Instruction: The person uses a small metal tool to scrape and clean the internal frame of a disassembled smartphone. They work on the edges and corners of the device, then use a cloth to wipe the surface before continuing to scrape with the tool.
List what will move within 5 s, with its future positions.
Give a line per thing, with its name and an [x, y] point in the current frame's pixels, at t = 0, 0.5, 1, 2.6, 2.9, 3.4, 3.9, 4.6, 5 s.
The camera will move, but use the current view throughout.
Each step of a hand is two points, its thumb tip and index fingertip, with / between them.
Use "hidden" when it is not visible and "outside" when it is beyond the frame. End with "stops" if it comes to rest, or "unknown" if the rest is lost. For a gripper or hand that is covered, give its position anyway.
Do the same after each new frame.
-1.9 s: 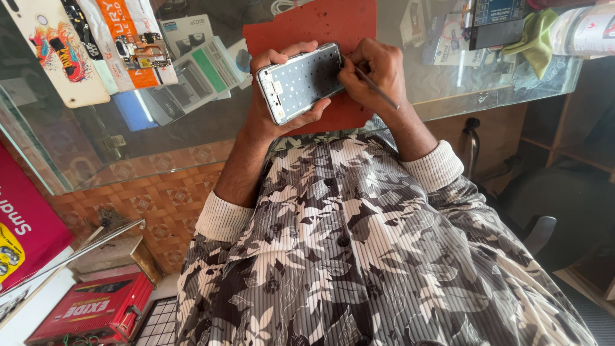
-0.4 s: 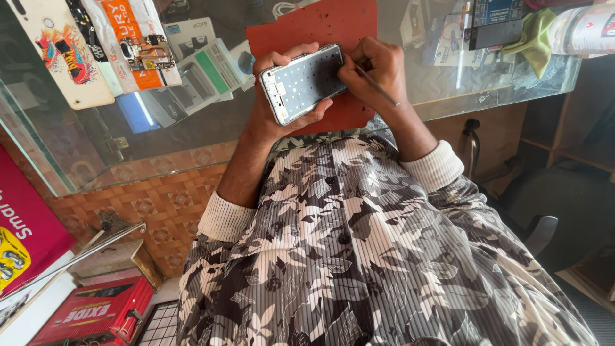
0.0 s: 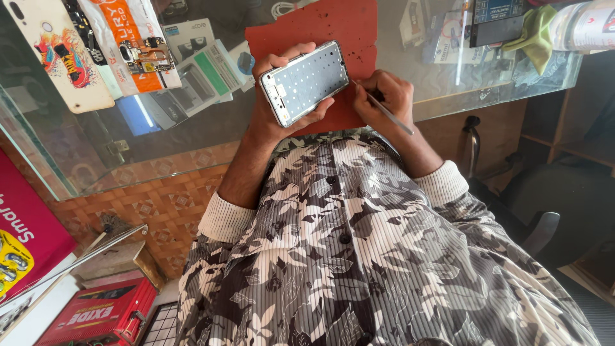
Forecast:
disassembled smartphone frame: [305, 84] [306, 85] [306, 84] [311, 90] [314, 93] [299, 74] [328, 94] [314, 74] [315, 74]
thin metal scraping tool: [384, 110] [382, 115] [380, 116] [384, 111] [419, 100] [447, 21] stops
left hand: [329, 104]/[287, 62] [331, 106]/[289, 64] [332, 104]/[291, 64] [333, 112]/[299, 79] [335, 117]/[303, 91] [306, 125]/[278, 67] [329, 99]/[305, 58] [311, 52]/[300, 42] [311, 52]/[300, 46]
right hand: [359, 86]/[365, 87] [356, 90]/[366, 92] [355, 93]/[365, 93] [356, 92]/[365, 95] [382, 70]/[387, 80] outside unknown

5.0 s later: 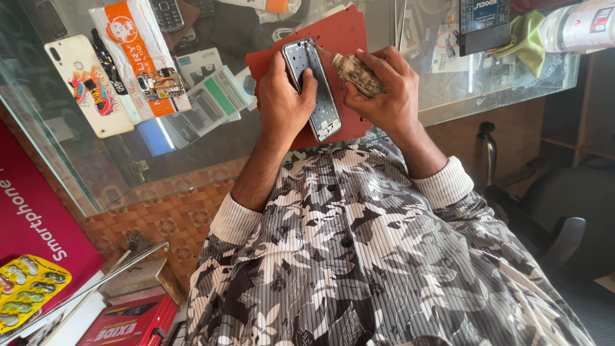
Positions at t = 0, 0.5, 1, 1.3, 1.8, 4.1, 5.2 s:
small grimy bottle with needle nozzle: [357, 74] [363, 76] [368, 96] [391, 145] [373, 159] hidden hidden
left hand: [308, 70]/[298, 65] [308, 70]/[298, 67] [308, 69]/[299, 63] [310, 68]/[302, 60] [304, 68]/[291, 50] [311, 60]/[306, 56] [308, 55]/[303, 56]
right hand: [353, 86]/[360, 52] [359, 87]/[366, 55] [364, 107]/[371, 77] [384, 154]/[389, 126] [368, 167]/[373, 139] outside [354, 104]/[347, 73]

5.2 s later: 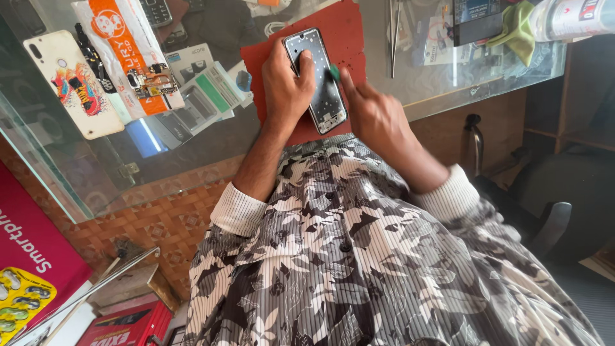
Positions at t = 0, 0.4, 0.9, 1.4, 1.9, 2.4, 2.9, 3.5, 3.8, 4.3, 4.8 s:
disassembled smartphone frame: [316, 81] [317, 83] [316, 84] [308, 73] [306, 72] [293, 78] [296, 78] [306, 92] stops
small green brush: [334, 73] [332, 60] [325, 51] [359, 89] [327, 125] [333, 54] [335, 50] [335, 52] [303, 46] [317, 62] [346, 103]
left hand: [307, 52]/[302, 54] [309, 54]/[302, 54] [307, 55]/[302, 55] [293, 51]/[287, 38] [290, 61]/[287, 53] [294, 83]/[265, 82] [296, 80]/[271, 83] [300, 61]/[291, 63] [301, 60]/[291, 61] [301, 59]/[292, 59] [301, 64]/[293, 64]
right hand: [354, 102]/[347, 70] [353, 92]/[344, 56] [345, 82]/[338, 47] [375, 120]/[369, 88] [348, 152]/[337, 124] [348, 89]/[341, 54] [345, 84]/[340, 51] [357, 91]/[345, 53] [326, 84]/[313, 49] [341, 97]/[327, 61] [371, 137]/[354, 105]

